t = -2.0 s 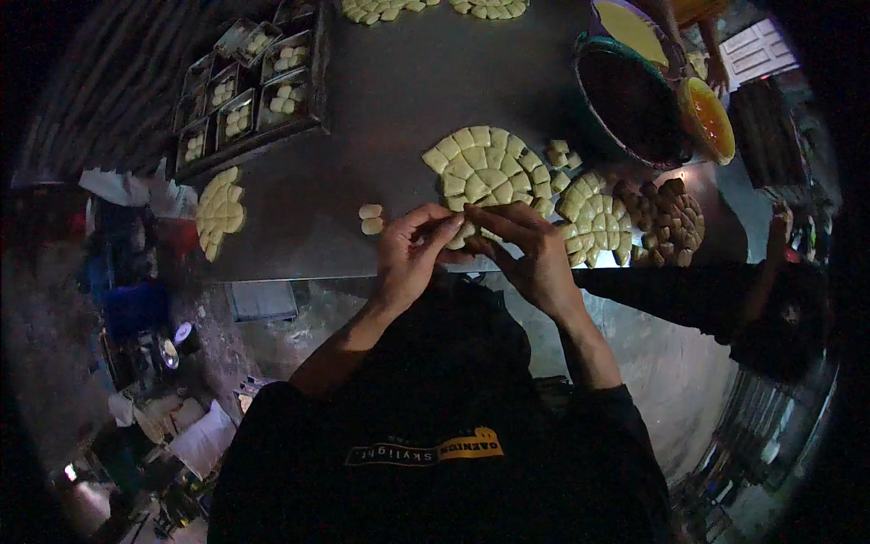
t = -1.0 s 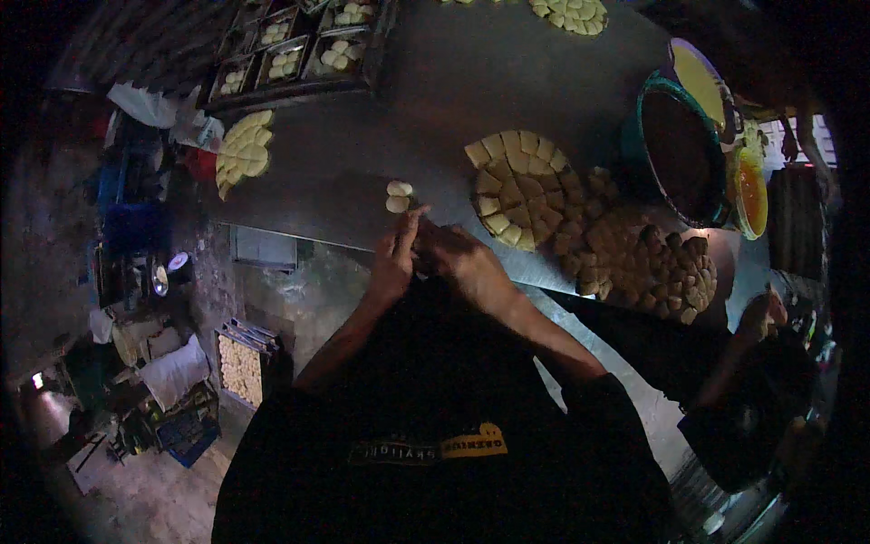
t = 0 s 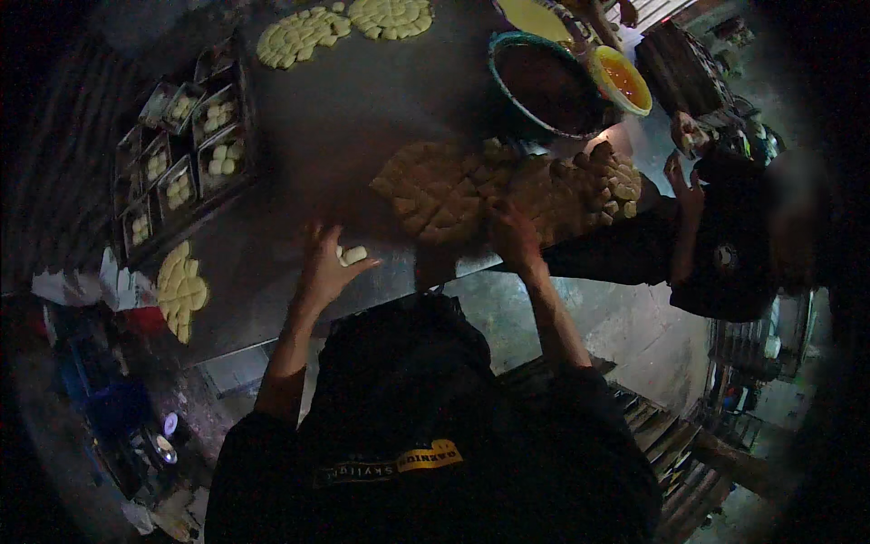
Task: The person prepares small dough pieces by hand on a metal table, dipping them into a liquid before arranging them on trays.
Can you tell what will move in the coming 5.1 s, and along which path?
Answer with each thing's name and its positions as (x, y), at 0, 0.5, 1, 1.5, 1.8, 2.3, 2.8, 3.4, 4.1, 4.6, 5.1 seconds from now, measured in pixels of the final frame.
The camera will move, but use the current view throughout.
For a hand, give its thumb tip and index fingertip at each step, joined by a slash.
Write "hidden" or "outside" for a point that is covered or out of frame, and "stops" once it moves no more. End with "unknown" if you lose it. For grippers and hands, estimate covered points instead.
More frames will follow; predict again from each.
pale dough piece: (495, 204) (475, 212) (512, 237) (529, 100) (525, 102) (489, 131) (387, 211) (433, 217) (451, 227) (393, 238) (352, 246)
left hand: (372, 262)/(340, 220) (468, 217)/(461, 203) (555, 257)/(539, 219) (510, 210)/(440, 153) (464, 220)/(403, 177) (431, 221)/(430, 198) (380, 227)/(375, 208) (436, 222)/(428, 205) (450, 219)/(445, 202) (367, 258)/(373, 247) (273, 272)/(271, 256)
right hand: (492, 226)/(490, 210) (487, 220)/(491, 190) (508, 241)/(498, 236) (530, 104)/(534, 108) (536, 116)/(522, 105) (495, 127)/(479, 111) (401, 205)/(375, 188) (454, 217)/(454, 214) (468, 227)/(458, 214) (419, 284)/(389, 277) (358, 249)/(344, 237)

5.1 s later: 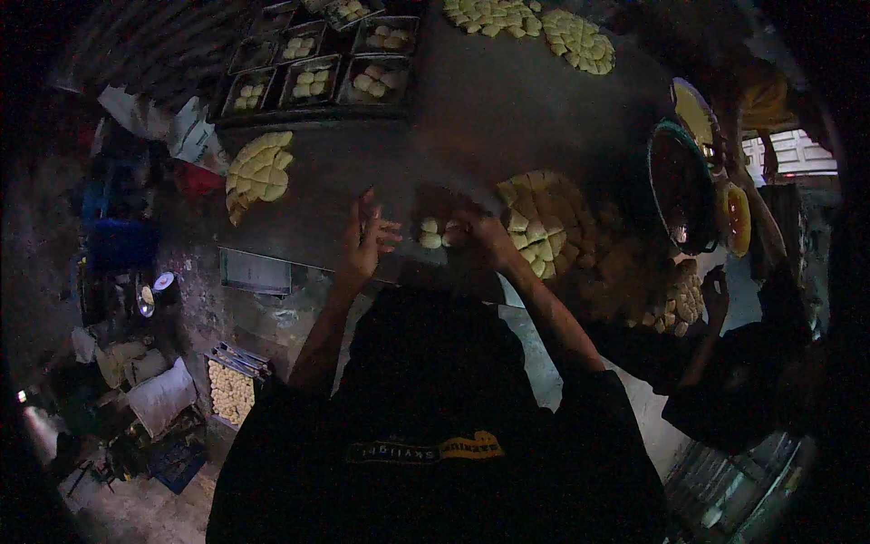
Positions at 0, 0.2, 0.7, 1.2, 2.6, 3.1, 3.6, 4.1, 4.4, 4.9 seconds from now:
pale oval dough roll: (430, 226) (430, 226) (349, 145) hidden hidden hidden hidden hidden hidden hidden
pale oval dough roll: (430, 241) (429, 241) (360, 161) hidden hidden hidden hidden hidden hidden hidden
pale filled dough piece: (447, 239) (447, 239) (375, 168) hidden hidden hidden hidden hidden hidden hidden
pale dough piece: (451, 226) (448, 226) (364, 142) hidden hidden hidden hidden hidden hidden hidden
pale dough piece: hidden hidden hidden hidden (437, 238) (581, 288) (611, 299) (661, 190) (657, 197) (503, 237)
left hand: (372, 208)/(374, 191) (347, 222)/(346, 204) (294, 238)/(296, 224) (247, 301)/(251, 289) (424, 232)/(430, 218) (606, 330)/(616, 298) (626, 330)/(625, 252) (566, 282)/(528, 215) (548, 270)/(542, 234) (481, 238)/(487, 227)
right hand: (455, 232)/(448, 214) (451, 243)/(442, 216) (366, 134)/(357, 143) (255, 54)/(246, 35) (445, 261)/(452, 228) (574, 300)/(582, 286) (613, 300)/(602, 285) (658, 197)/(653, 187) (654, 203)/(652, 192) (519, 237)/(511, 223)

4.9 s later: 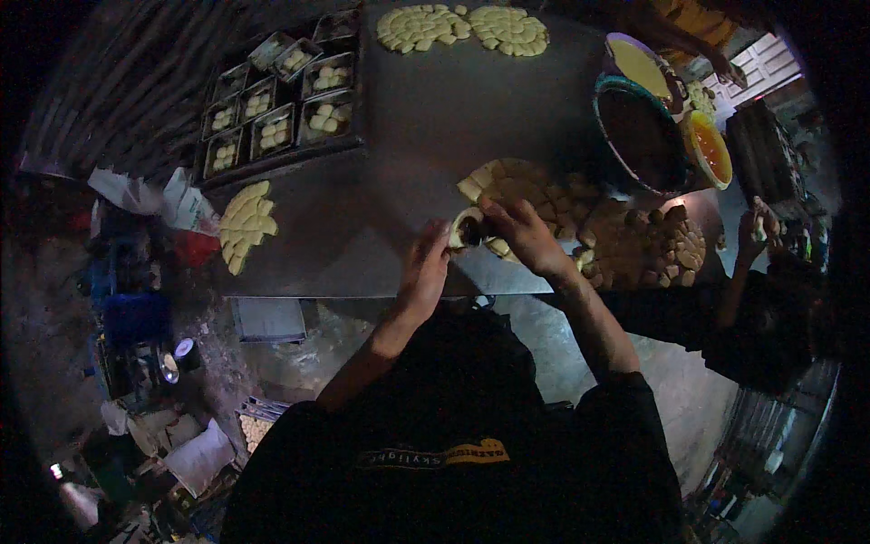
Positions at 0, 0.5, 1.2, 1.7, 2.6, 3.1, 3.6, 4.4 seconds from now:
pale dough piece: (466, 227) (457, 240) (504, 233) (501, 258) (391, 247) (400, 244) stops
pale dough piece: hidden hidden hidden hidden (259, 209) (257, 201) (317, 274) (645, 262)
left hand: (447, 234)/(452, 223) (446, 238)/(449, 224) (492, 229)/(495, 226) (513, 276)/(507, 252) (292, 270)/(297, 252) (272, 296)/(277, 278) (319, 284)/(320, 271) (614, 297)/(621, 266)
right hand: (481, 223)/(472, 213) (475, 256)/(467, 229) (517, 237)/(512, 219) (512, 266)/(507, 254) (388, 246)/(379, 232) (274, 219)/(267, 210) (349, 260)/(349, 253) (580, 281)/(582, 261)

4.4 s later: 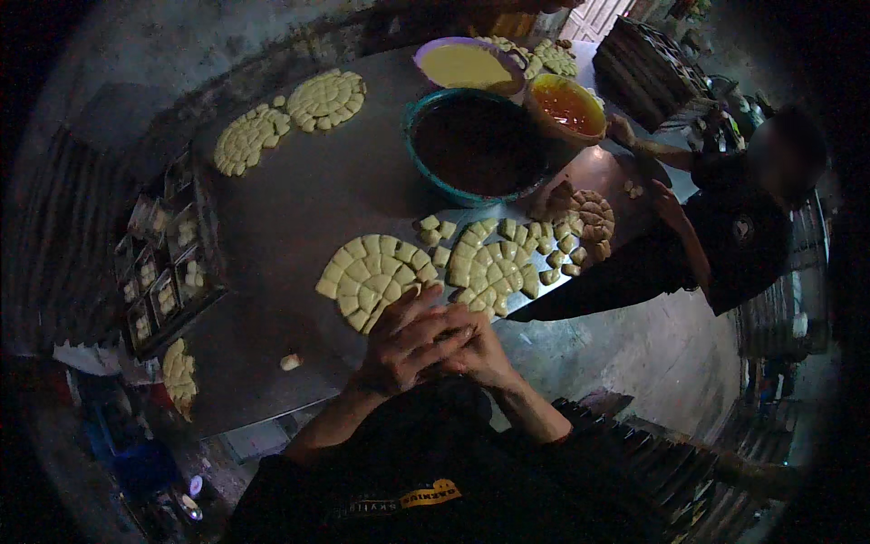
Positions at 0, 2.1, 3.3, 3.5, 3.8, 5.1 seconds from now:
pale dough piece: (424, 348) (324, 331) (305, 369) (318, 351) (345, 339) (277, 354)
left hand: (459, 360)/(456, 324) (308, 340)/(317, 319) (324, 363)/(322, 350) (330, 340)/(331, 332) (342, 334)/(353, 326) (227, 390)/(229, 374)
right hand: (431, 349)/(426, 329) (347, 271)/(347, 275) (340, 360)/(335, 349) (356, 346)/(339, 332) (369, 337)/(355, 326) (289, 349)/(286, 342)

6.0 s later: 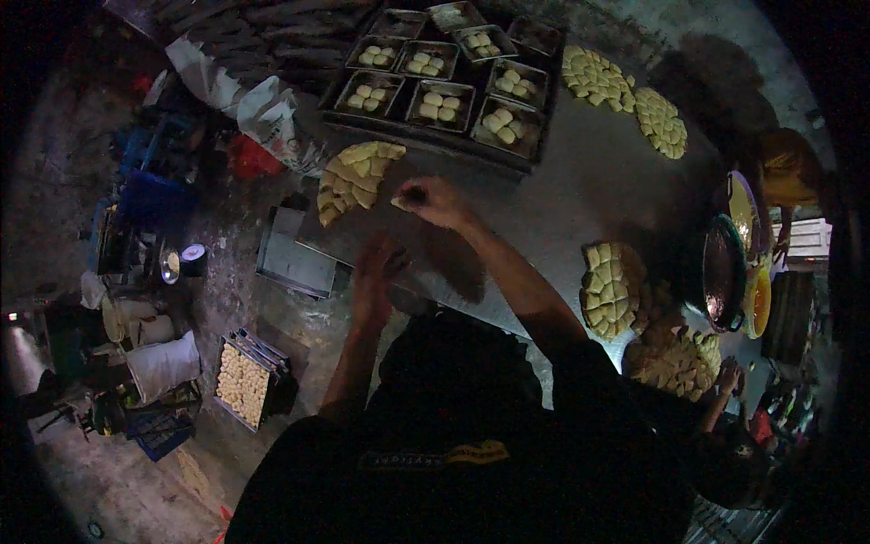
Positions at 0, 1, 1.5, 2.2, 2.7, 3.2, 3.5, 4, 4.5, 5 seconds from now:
pale dough piece: (402, 200) (676, 370) (691, 339) (706, 273) (606, 309) (585, 289) (621, 320) (637, 324) (625, 341) (574, 307)
left hand: (384, 247)/(389, 233) (655, 388)/(662, 361) (677, 363)/(681, 303) (601, 314)/(586, 272) (579, 288)/(589, 279) (566, 283)/(566, 271) (600, 294)/(604, 290) (617, 309)/(618, 304) (613, 347)/(619, 328) (536, 297)/(532, 287)
right hand: (405, 205)/(399, 191) (647, 365)/(651, 354) (681, 334)/(672, 330) (704, 276)/(703, 264) (626, 285)/(604, 281) (594, 301)/(593, 271) (611, 335)/(616, 324) (636, 327)/(639, 313) (617, 347)/(619, 332) (548, 345)/(542, 324)

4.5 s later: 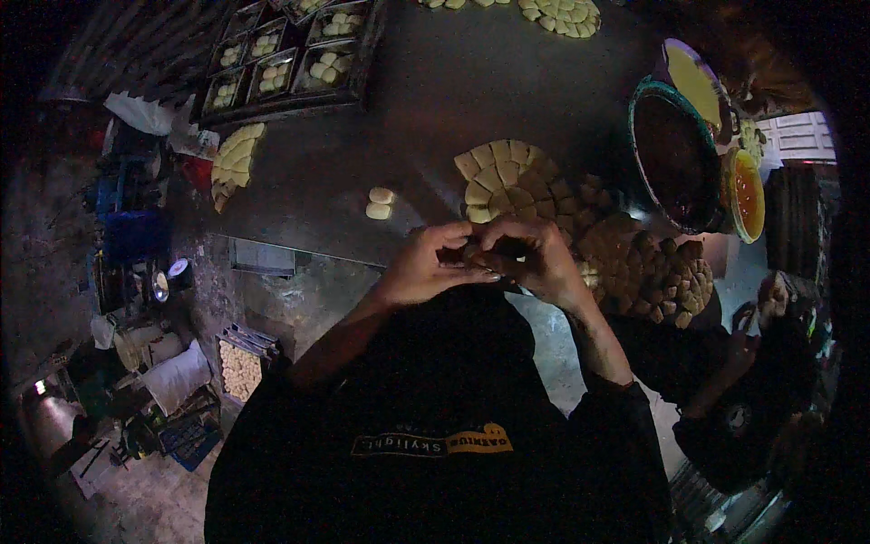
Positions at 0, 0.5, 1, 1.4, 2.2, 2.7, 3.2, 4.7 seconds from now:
pale dough piece: (472, 253) (426, 225) (397, 208) (398, 215) (398, 215) (398, 215) hidden hidden
pale dough piece: hidden hidden hidden (559, 230) (536, 217) (551, 292) (679, 68) (424, 199)
left hand: (482, 265)/(491, 239) (403, 224)/(407, 215) (321, 196)/(334, 182) (324, 196)/(342, 188) (526, 230)/(532, 202) (595, 301)/(618, 254) (456, 215)/(440, 174) (414, 213)/(417, 192)
right hand: (487, 264)/(482, 244) (425, 275)/(408, 252) (401, 221)/(396, 193) (548, 228)/(557, 220) (536, 240)/(550, 219) (560, 288)/(541, 271) (674, 66)/(679, 71) (434, 211)/(431, 180)

